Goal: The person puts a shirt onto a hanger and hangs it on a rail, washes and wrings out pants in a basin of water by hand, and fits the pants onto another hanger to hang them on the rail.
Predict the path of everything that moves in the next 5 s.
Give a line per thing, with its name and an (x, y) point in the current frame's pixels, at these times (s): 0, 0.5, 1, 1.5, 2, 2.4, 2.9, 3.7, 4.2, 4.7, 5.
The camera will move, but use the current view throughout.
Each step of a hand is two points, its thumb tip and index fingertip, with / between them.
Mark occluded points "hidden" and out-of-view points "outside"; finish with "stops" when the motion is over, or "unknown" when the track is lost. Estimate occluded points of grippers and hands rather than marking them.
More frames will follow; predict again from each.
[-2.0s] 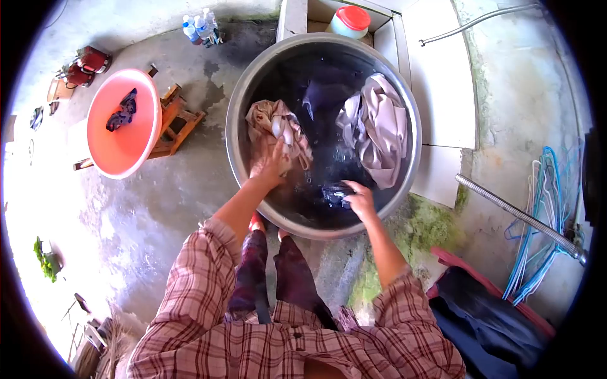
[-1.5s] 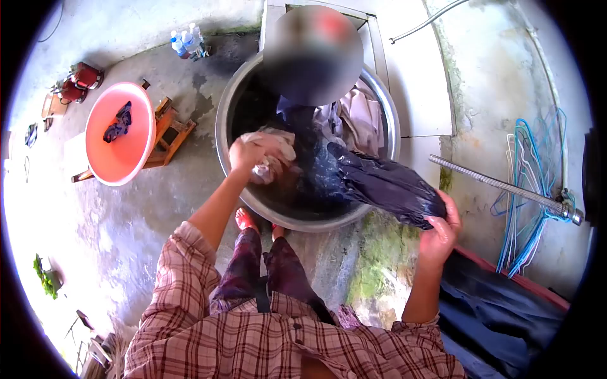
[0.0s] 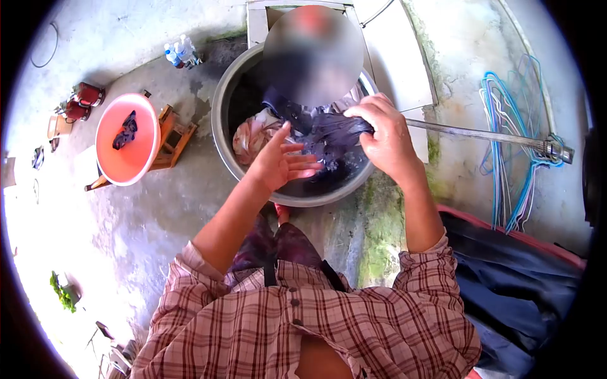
dark gray pants: (334, 135) (291, 152) (299, 153) (294, 134) (295, 145) (301, 153) (288, 140) (263, 186) (270, 174) (287, 194) (284, 188)
left hand: (286, 128)/(301, 149) (289, 145)/(295, 150) (287, 162)/(298, 167) (300, 173)/(296, 170) (285, 142)/(295, 157) (284, 159)/(308, 171) (293, 187)/(281, 187) (295, 143)/(301, 155) (275, 146)/(292, 151) (317, 167)/(316, 170) (311, 174)/(303, 163)
right hand: (371, 129)/(357, 116) (329, 170)/(329, 161) (317, 123)/(290, 116) (276, 150)/(282, 147) (311, 148)/(287, 156) (312, 121)/(293, 129) (280, 150)/(284, 147) (264, 163)/(271, 168) (323, 149)/(291, 150) (309, 120)/(299, 119) (293, 128)/(300, 109)

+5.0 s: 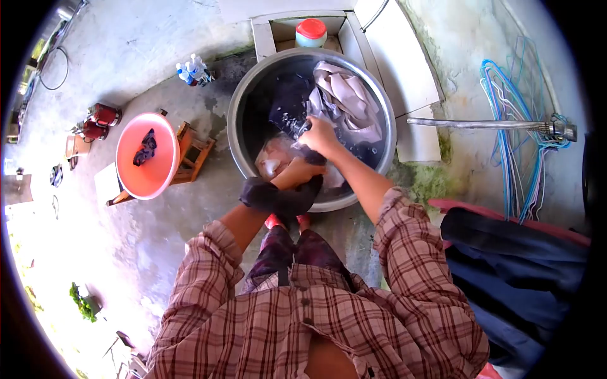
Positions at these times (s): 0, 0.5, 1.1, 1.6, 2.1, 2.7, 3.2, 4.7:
dark gray pants: (299, 194) (295, 191) (258, 174) (287, 205) (290, 215) (281, 197) (297, 213) (286, 200)
left hand: (323, 179)/(315, 169) (310, 160)/(313, 162) (269, 129)/(286, 136) (319, 176)/(315, 151) (320, 195)/(318, 155) (302, 168)/(303, 150) (310, 184)/(327, 177) (289, 138)/(306, 154)
right hand: (302, 136)/(308, 117) (316, 110)/(319, 115) (327, 120)/(329, 132) (299, 143)/(291, 141) (311, 144)/(306, 143) (316, 144)/(323, 142) (343, 127)/(314, 122) (299, 127)/(290, 124)

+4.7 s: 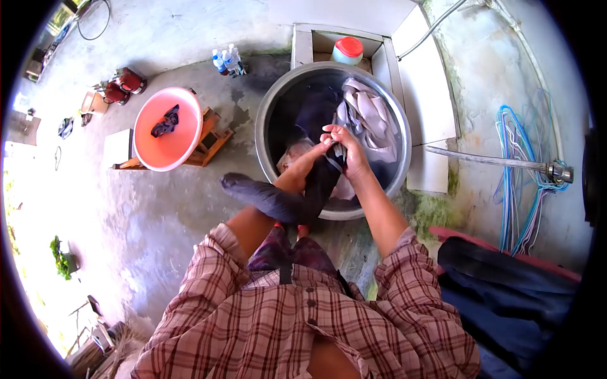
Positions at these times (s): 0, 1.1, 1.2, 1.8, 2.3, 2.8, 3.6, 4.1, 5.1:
dark gray pants: (308, 199) (274, 201) (275, 200) (298, 151) (371, 180) (333, 180) (326, 162) (332, 198) (359, 165)
left hand: (325, 140)/(336, 159) (295, 161)/(290, 167) (284, 145)/(283, 154) (251, 100)/(253, 96) (385, 201)/(404, 160) (370, 237)/(393, 227) (278, 152)/(296, 153) (286, 146)/(309, 155) (387, 232)/(403, 201)
right hand: (336, 133)/(327, 128) (265, 270)/(257, 261) (280, 266)/(276, 263) (366, 99)/(362, 114) (333, 107)/(336, 122) (306, 116)/(312, 134) (374, 139)/(357, 112) (379, 205)/(382, 159) (349, 115)/(354, 124)

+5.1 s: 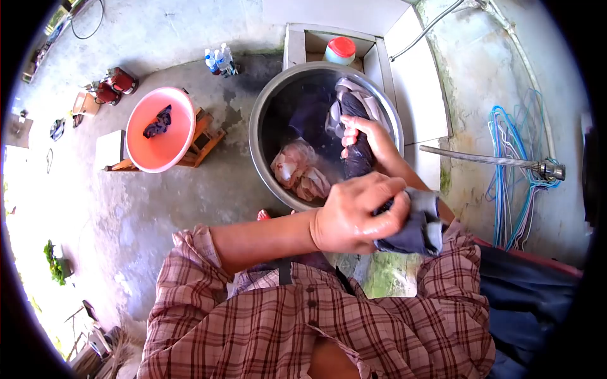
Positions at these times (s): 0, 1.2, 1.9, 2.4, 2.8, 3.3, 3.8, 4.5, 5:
dark gray pants: (358, 163) (340, 181) (354, 218) (356, 204) (305, 162) (343, 182) (331, 194) (315, 184) (334, 216)
left hand: (389, 230)/(405, 198) (338, 221)/(345, 191) (287, 180)/(313, 188) (285, 174)/(310, 176) (292, 136)/(283, 113) (382, 235)/(392, 229) (371, 236)/(383, 226) (339, 226)/(350, 201) (343, 178)/(357, 183)
right hand: (347, 114)/(351, 123) (324, 159)/(330, 152) (438, 171)/(404, 147) (481, 131)/(477, 101) (372, 113)/(369, 105) (332, 108)/(328, 114) (299, 133)/(299, 135) (337, 146)/(336, 146) (375, 161)/(311, 121)

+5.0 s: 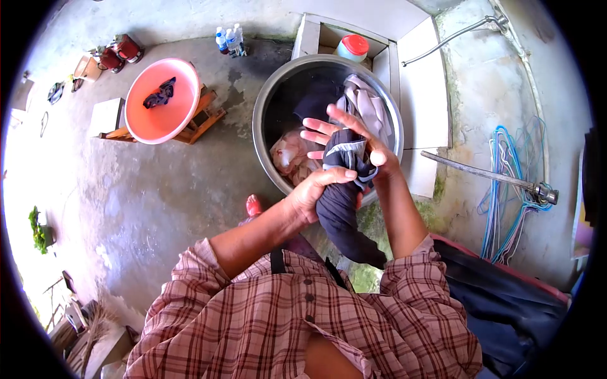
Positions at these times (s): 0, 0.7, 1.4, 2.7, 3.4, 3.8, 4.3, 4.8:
dark gray pants: (339, 208) (352, 206) (334, 207) (326, 199) (299, 175) (301, 164) (382, 212) (351, 213)
left hand: (351, 171)/(363, 179) (368, 186)/(360, 182) (350, 177)/(355, 181) (330, 174)/(329, 164) (271, 118)/(287, 128) (277, 115)/(287, 123) (357, 219)/(383, 188) (355, 248)/(379, 232)
right hand: (389, 159)/(328, 110) (335, 142)/(336, 147) (365, 150)/(327, 129) (320, 170)/(324, 165) (340, 182)/(356, 165) (329, 174)/(350, 163) (337, 122)/(336, 132) (305, 156)/(316, 166)

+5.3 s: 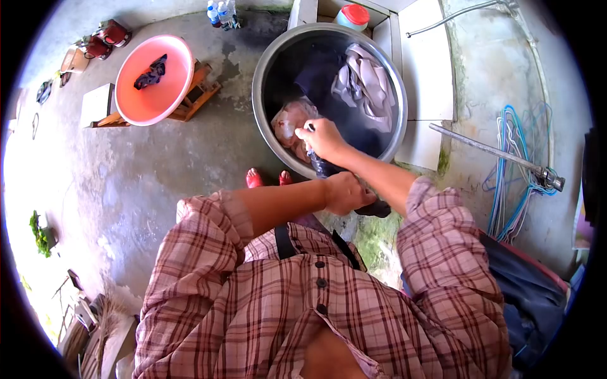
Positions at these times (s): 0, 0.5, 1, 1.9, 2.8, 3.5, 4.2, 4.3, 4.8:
dark gray pants: (334, 172) (332, 143) (338, 136) (382, 138) (351, 177) (339, 173) (277, 212) (187, 230) (123, 308)
left hand: (350, 205)/(366, 197) (331, 159)/(325, 134) (299, 112)/(303, 115) (369, 160)/(388, 123) (372, 219)/(386, 208) (364, 199)/(380, 187) (246, 224)/(237, 204) (197, 238)/(178, 217) (140, 323)/(120, 297)
right hand: (299, 132)/(306, 140) (352, 125)/(336, 147) (404, 141)/(399, 107) (355, 104)/(350, 112) (319, 135)/(327, 145) (316, 138)/(322, 147) (297, 210)/(294, 212) (276, 227)/(277, 230) (167, 317)/(164, 295)

